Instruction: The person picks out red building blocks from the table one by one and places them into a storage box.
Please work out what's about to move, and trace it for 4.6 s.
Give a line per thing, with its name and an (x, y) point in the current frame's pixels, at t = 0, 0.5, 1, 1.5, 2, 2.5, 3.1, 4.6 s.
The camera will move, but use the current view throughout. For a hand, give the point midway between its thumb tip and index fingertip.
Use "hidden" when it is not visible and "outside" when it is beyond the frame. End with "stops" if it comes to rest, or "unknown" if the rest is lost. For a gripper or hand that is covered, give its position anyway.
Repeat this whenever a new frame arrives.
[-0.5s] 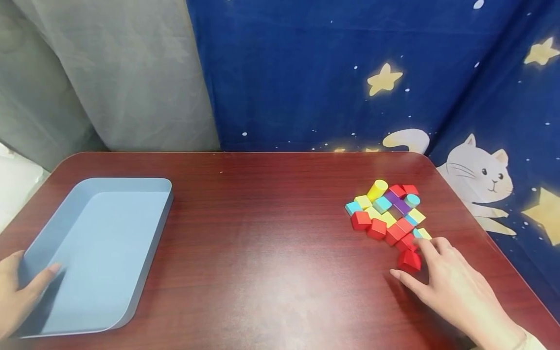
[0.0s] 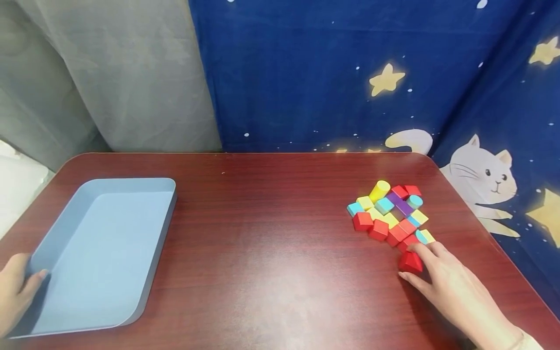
light blue plastic tray: (100, 252) (107, 247) (131, 243) (154, 238) (184, 243) (211, 235) (230, 229) (232, 233)
red cube block: (410, 262) (408, 261) (383, 257) (345, 259) (334, 253) (335, 245) (325, 244) (268, 226)
left hand: (28, 267) (36, 269) (58, 264) (87, 261) (115, 261) (147, 254) (170, 247) (171, 252)
right hand: (399, 269) (398, 266) (373, 262) (336, 267) (326, 260) (326, 251) (317, 249) (259, 230)

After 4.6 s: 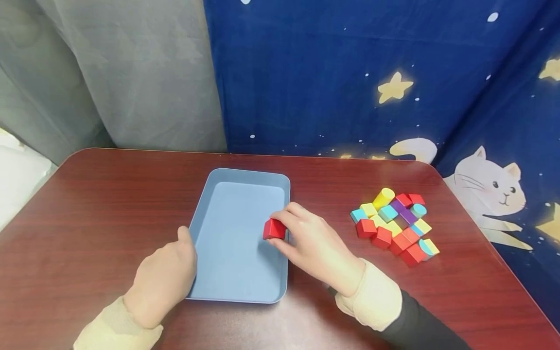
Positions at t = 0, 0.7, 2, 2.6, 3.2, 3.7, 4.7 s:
red cube block: (274, 229) (249, 220) (259, 216) stops
right hand: (264, 233) (242, 224) (250, 220) (263, 207) (294, 219) (335, 221) (355, 233)

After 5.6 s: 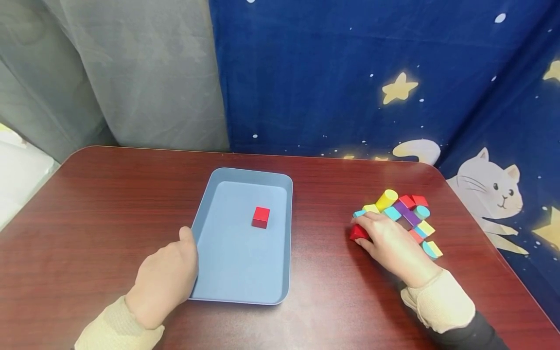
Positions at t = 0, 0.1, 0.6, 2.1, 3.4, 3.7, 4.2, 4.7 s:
red cube block: (359, 232) (354, 231) (330, 216) (273, 214) (267, 217) stops
left hand: (176, 254) (176, 254) (164, 247) (176, 252) stops
right hand: (349, 234) (345, 233) (320, 217) (265, 218) (258, 218) (258, 214) (275, 214) (298, 236)

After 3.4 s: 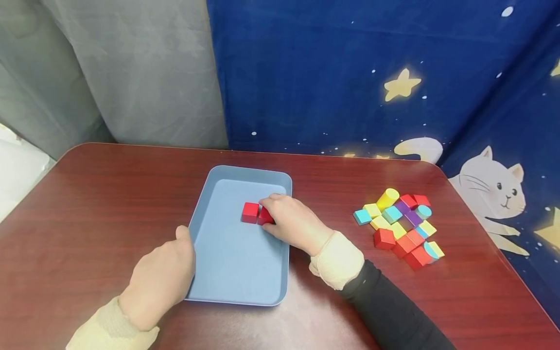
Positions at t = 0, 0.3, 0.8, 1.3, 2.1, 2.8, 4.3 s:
red cube block: (384, 239) (384, 239) (384, 239) (384, 239) (384, 239) (384, 238) (352, 228)
right hand: (257, 218) (256, 213) (274, 213) (298, 237) (345, 242) (371, 239) (340, 230)

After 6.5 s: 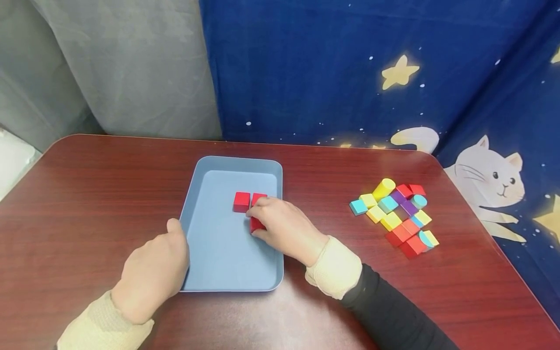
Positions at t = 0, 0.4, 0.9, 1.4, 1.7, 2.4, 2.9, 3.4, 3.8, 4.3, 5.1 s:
left hand: (165, 247) (165, 248) (166, 247) (166, 247) (165, 247) (166, 246) (167, 245) (167, 245) (167, 246) (167, 246) (140, 229)
right hand: (245, 225) (245, 227) (267, 225) (307, 248) (337, 242) (383, 230) (389, 233) (389, 234) (390, 234) (390, 235) (386, 239)

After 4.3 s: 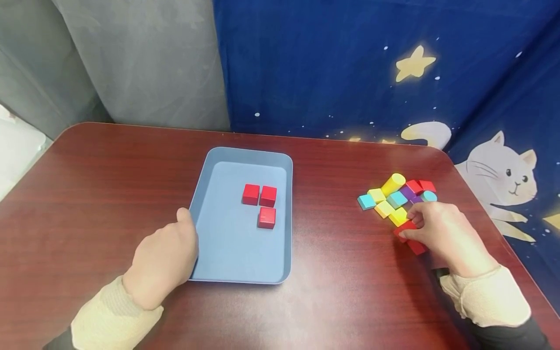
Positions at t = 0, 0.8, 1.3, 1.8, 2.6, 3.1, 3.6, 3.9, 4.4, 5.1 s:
red cube block: (404, 230) (400, 232) (398, 233) (380, 234) (310, 224) (272, 232) (264, 243) (263, 245) (263, 246) (266, 242)
left hand: (175, 236) (149, 219) (176, 234) stops
right hand: (399, 231) (395, 235) (390, 235) (369, 235) (297, 229) (261, 236) (261, 247) (260, 249) (257, 251) (273, 250)

